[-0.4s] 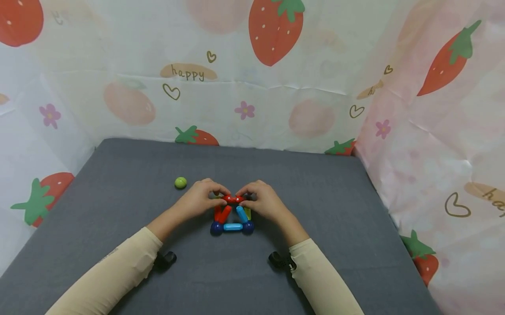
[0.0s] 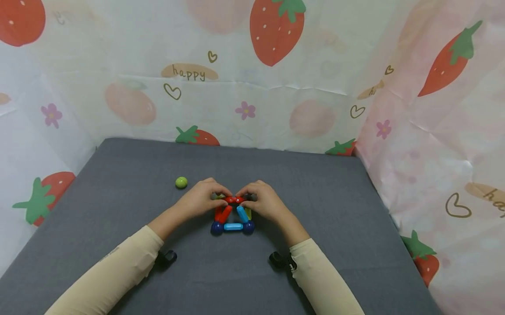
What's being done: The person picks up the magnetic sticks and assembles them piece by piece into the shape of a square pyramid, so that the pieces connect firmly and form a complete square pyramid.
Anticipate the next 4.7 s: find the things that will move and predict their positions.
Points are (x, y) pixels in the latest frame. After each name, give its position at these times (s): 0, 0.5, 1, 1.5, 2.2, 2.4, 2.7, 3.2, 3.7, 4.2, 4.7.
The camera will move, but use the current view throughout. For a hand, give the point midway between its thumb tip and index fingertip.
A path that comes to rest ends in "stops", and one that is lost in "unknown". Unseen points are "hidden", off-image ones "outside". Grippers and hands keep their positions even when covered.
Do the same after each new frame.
left hand: (229, 197) (229, 197) (229, 197) (230, 197) (229, 197) (228, 197) (221, 190) (198, 177) (187, 177) stops
right hand: (237, 197) (237, 197) (242, 198) (249, 212) (245, 220) stops

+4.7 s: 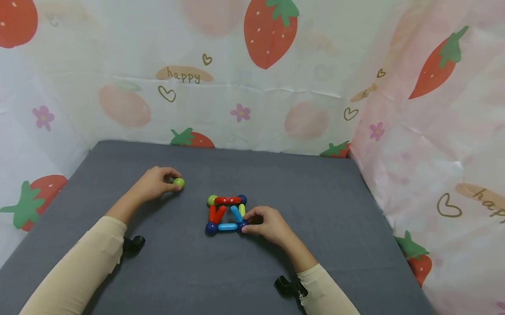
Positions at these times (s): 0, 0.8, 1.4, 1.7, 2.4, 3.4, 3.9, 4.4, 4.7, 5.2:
green magnetic ball: (178, 183) (203, 181) (222, 192) (226, 199) stops
left hand: (185, 181) (207, 182) (223, 191) (228, 197) stops

